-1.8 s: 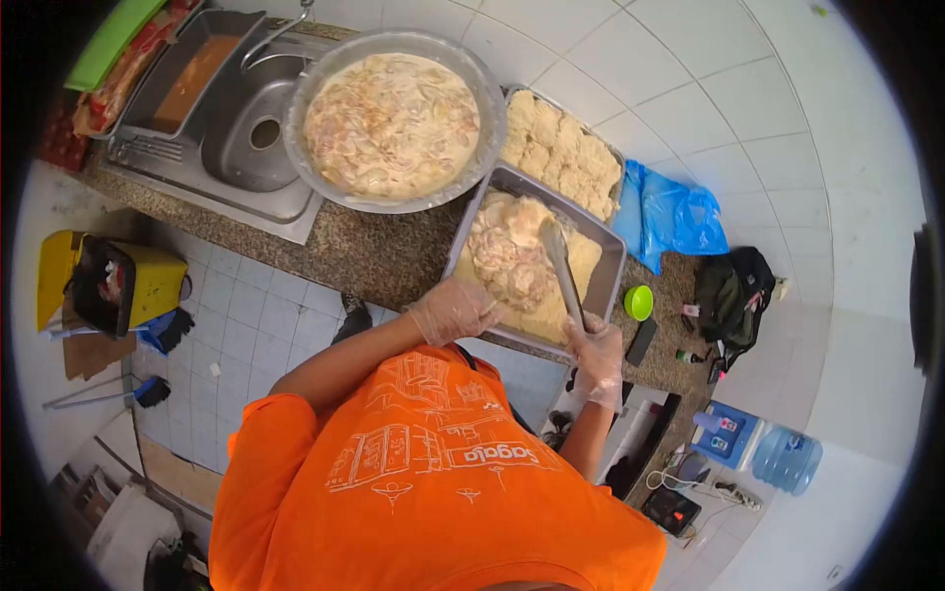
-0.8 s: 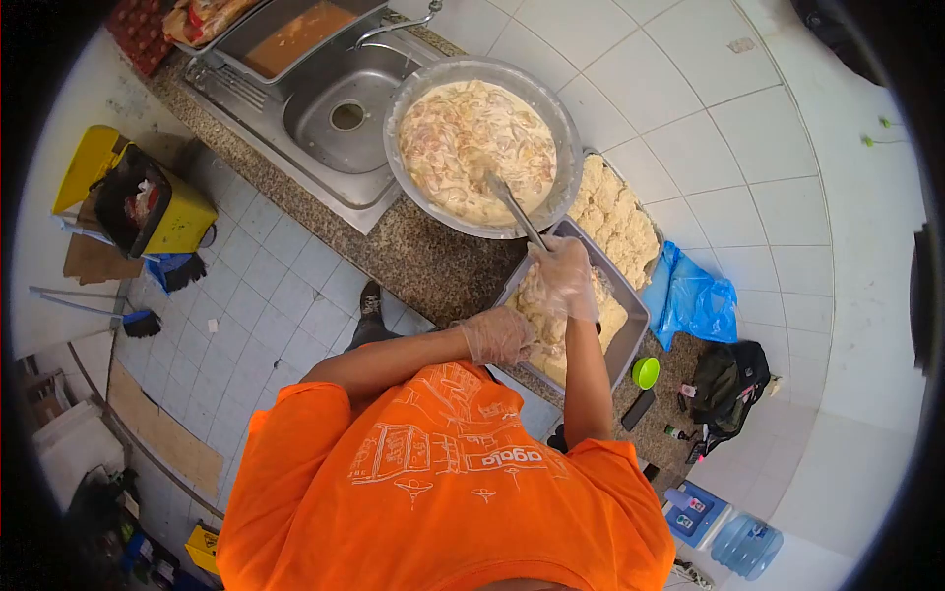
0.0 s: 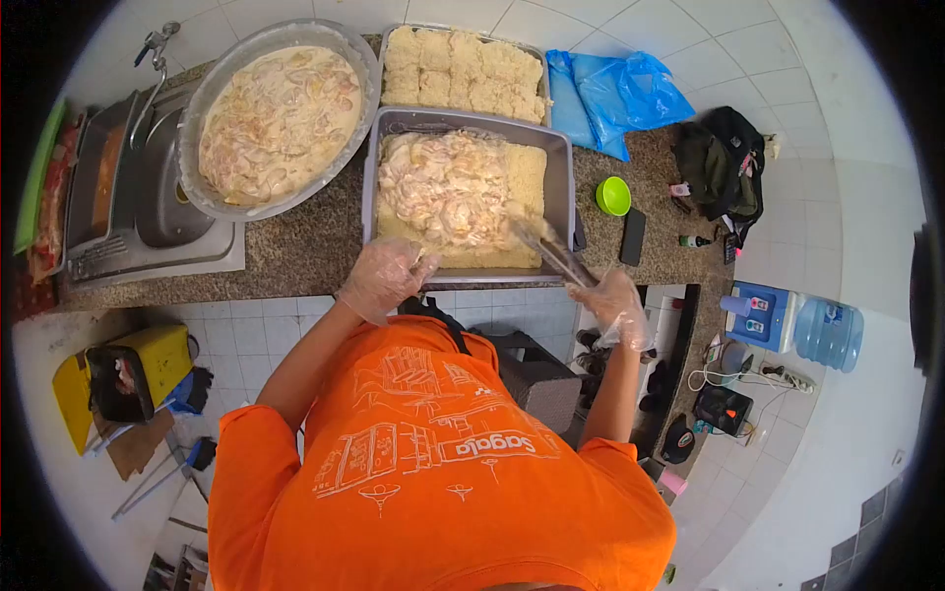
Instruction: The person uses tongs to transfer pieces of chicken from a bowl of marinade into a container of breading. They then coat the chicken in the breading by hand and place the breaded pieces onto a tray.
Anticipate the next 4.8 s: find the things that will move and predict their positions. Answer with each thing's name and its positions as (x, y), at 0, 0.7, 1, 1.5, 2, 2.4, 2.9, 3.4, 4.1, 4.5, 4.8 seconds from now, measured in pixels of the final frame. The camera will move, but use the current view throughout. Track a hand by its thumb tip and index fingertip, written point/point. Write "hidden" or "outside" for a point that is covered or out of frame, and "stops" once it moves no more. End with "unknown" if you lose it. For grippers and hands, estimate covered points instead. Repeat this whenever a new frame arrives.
metal tongs: (555, 256) (330, 116) (357, 112) stops
chicken piece: hidden hidden hidden hidden (507, 215) (506, 230) (506, 228) (527, 209) (511, 211) (517, 199) (511, 207)
left hand: (433, 259)/(413, 261) (433, 255)/(408, 254) (434, 242)/(413, 241) (457, 213)/(459, 220) (497, 222)/(502, 217) (477, 229)/(483, 230) (463, 230)/(470, 238) (509, 223)/(514, 228) (487, 219)/(487, 223) (473, 230)/(477, 236) (471, 232)/(479, 236)
right hand: (577, 280)/(585, 278) (339, 122)/(348, 113) (469, 105)/(475, 117) (518, 174)/(521, 171) (512, 188)/(503, 186) (520, 219)/(515, 213) (516, 222)/(511, 199) (520, 239)/(530, 231) (523, 212)/(521, 208) (518, 184)/(519, 179) (513, 197)/(511, 187)

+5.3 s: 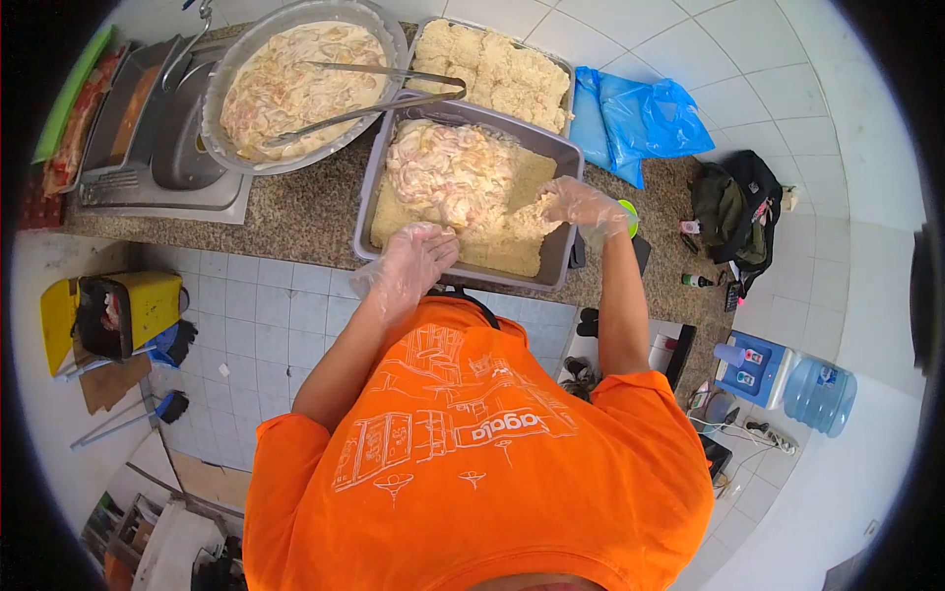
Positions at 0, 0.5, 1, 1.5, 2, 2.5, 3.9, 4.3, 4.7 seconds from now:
chicken piece: (532, 220) (550, 157) (566, 74) (553, 76) hidden hidden hidden hidden hidden
left hand: (425, 223)/(443, 225) (408, 220)/(426, 222) (404, 219)/(416, 220) (404, 223)/(416, 221) (403, 220)/(414, 221) (403, 214)/(417, 217) (405, 205)/(409, 206) (444, 208)/(453, 211) (484, 213)/(495, 216)
right hand: (552, 211)/(546, 189) (564, 148)/(554, 128) (572, 74)/(554, 59) (546, 73)/(553, 58) (567, 136)/(576, 117) (500, 235)/(505, 227) (541, 217)/(546, 208) (543, 203)/(546, 193) (521, 248)/(523, 237)

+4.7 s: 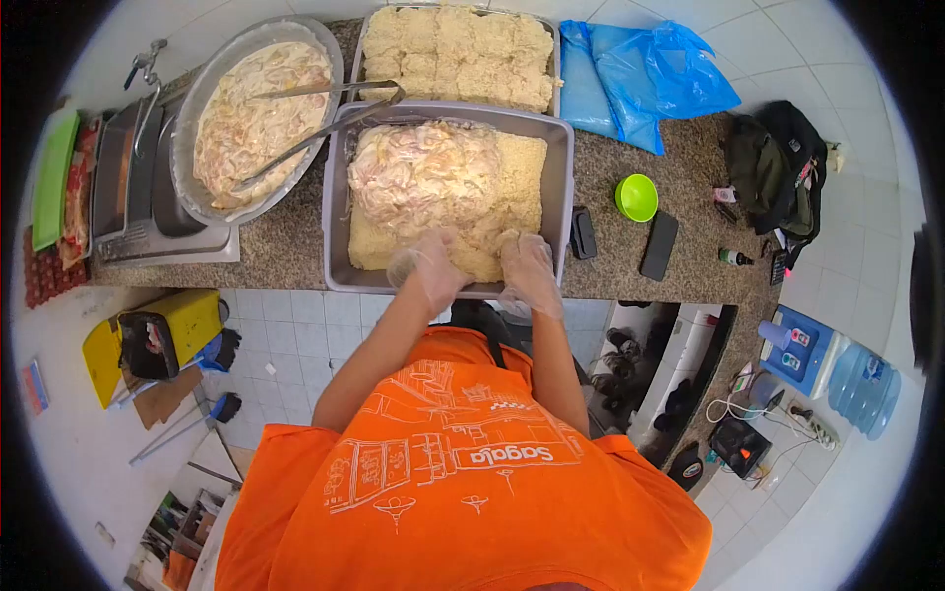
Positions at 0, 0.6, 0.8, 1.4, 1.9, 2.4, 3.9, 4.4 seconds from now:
chicken piece: (499, 225) (485, 243) (486, 231) (504, 217) (518, 207) (506, 211) (473, 47) (372, 58)
left hand: (451, 225)/(471, 222) (435, 240)/(463, 237) (416, 242)/(438, 240) (425, 242)/(445, 242) (504, 226)/(524, 227) (434, 230)/(457, 233) (373, 243)/(401, 236) (368, 241)/(390, 234)
right hand: (507, 253)/(509, 240) (485, 245)/(483, 248) (499, 226)/(495, 216) (499, 226)/(518, 200) (505, 271)/(510, 251) (503, 207)/(501, 200) (483, 56)/(460, 21) (378, 65)/(368, 48)

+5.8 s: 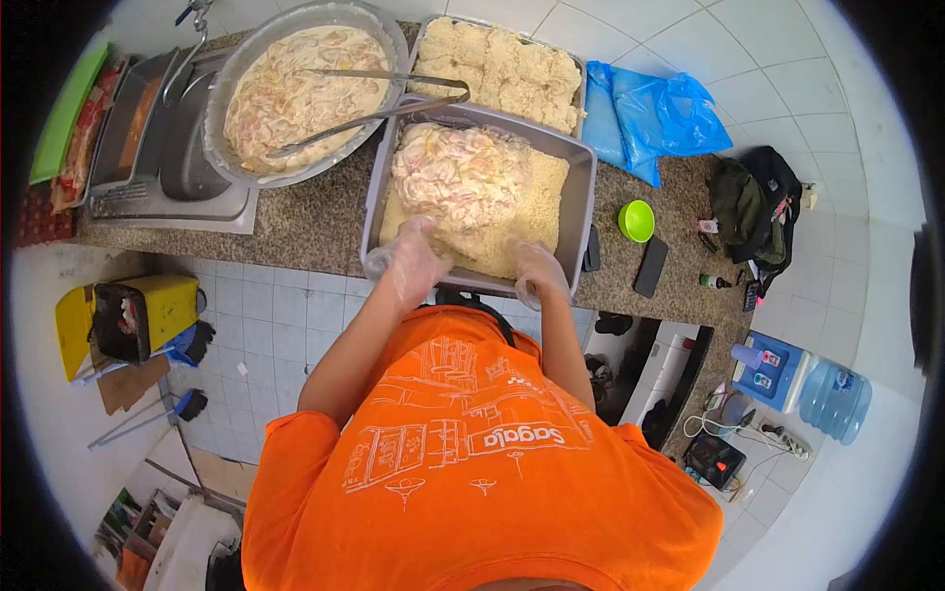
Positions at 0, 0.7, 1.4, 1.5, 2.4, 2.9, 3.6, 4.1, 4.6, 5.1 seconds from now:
chicken piece: hidden hidden (503, 228) (520, 227) (524, 237) (527, 229) (543, 213) (515, 225) (521, 214) (542, 200)
left hand: (426, 217)/(448, 217) (468, 218)/(487, 219) (421, 215)/(447, 207) (418, 210)/(443, 202) (445, 214)/(465, 209) (452, 207)/(461, 212) (516, 224)/(538, 234) (473, 227)/(487, 228) (453, 220)/(465, 232) (467, 219)/(473, 235)
right hand: (510, 250)/(508, 245) (500, 227)/(514, 230) (507, 261)/(515, 231) (528, 237)/(540, 214) (533, 225)/(530, 211) (548, 211)/(541, 198) (529, 253)/(526, 249) (532, 231)/(534, 230) (546, 207)/(547, 200) (549, 212)/(563, 184)

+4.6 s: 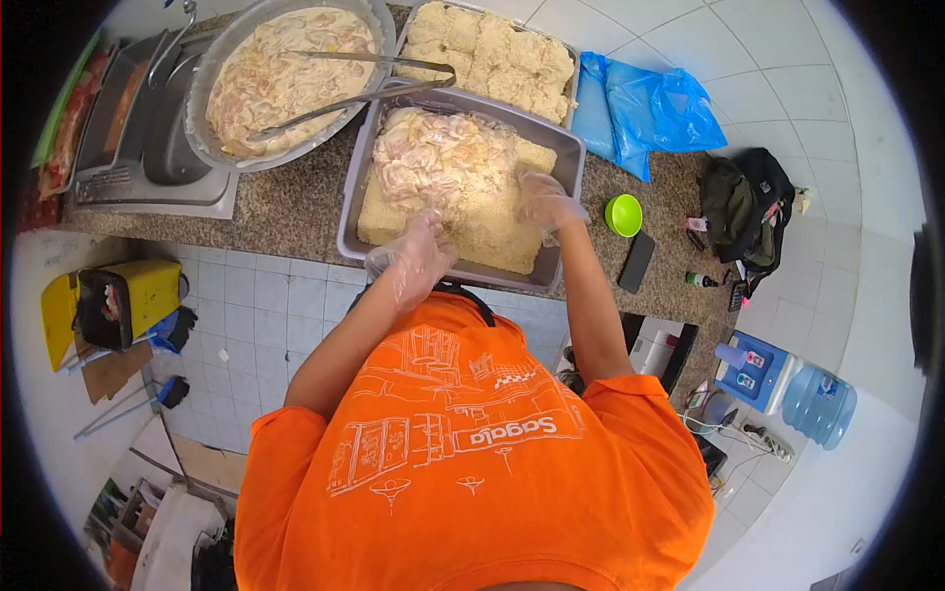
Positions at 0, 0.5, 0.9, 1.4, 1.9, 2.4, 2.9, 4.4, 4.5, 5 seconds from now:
chicken piece: (505, 204) (526, 190) (526, 192) (521, 183) (517, 174) (515, 182) (533, 179) hidden hidden hidden
left hand: (434, 208)/(446, 220) (448, 207)/(454, 223) (505, 219)/(518, 231) (513, 168)/(530, 173) (432, 215)/(446, 226) (431, 212)/(445, 226) (423, 213)/(442, 223) (398, 219)/(426, 220) (396, 219)/(423, 219) (421, 198)/(444, 193)
right hand: (531, 198)/(533, 190) (533, 202)/(549, 174) (509, 252)/(515, 254) (553, 197)/(557, 185) (517, 164)/(520, 170) (528, 184)/(526, 167) (543, 169)/(537, 143) (463, 48)/(475, 10) (522, 84)/(530, 59) (504, 209)/(499, 211)

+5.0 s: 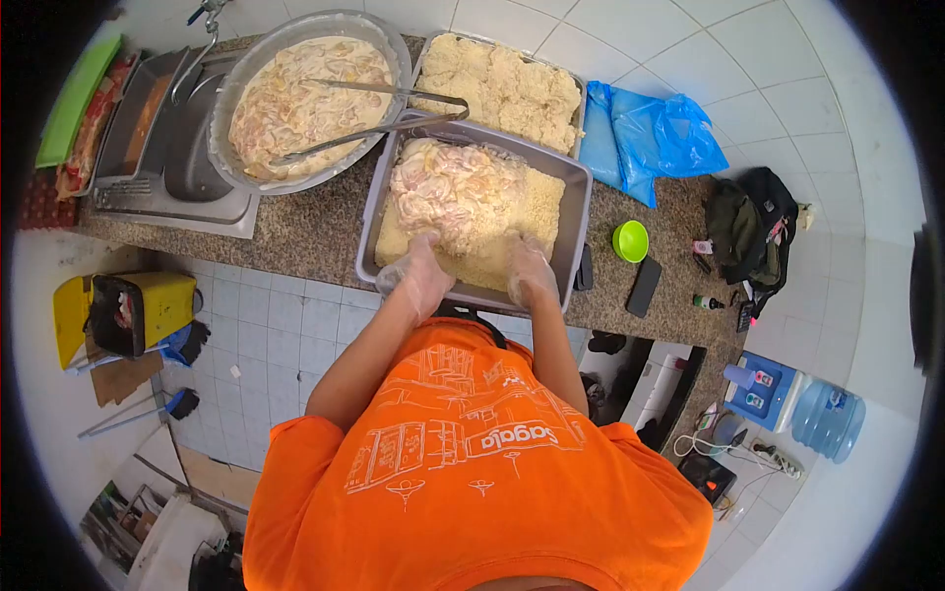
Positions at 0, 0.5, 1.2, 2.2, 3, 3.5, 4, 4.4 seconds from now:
chicken piece: hidden (492, 237) (530, 257) hidden (520, 240) (528, 237) (522, 243) (518, 248)
left hand: (437, 226)/(458, 222) (426, 231)/(444, 230) (440, 234)/(454, 232) (486, 235)/(494, 238) (452, 242)/(461, 246) (506, 247)/(518, 251) (485, 224)/(496, 225) (462, 243)/(472, 246)
right hand: (515, 237)/(510, 239) (503, 234)/(505, 229) (543, 247)/(546, 238) (531, 258)/(528, 243) (523, 258)/(530, 230) (520, 277)/(525, 268) (532, 238)/(532, 235) (529, 231)/(529, 225)

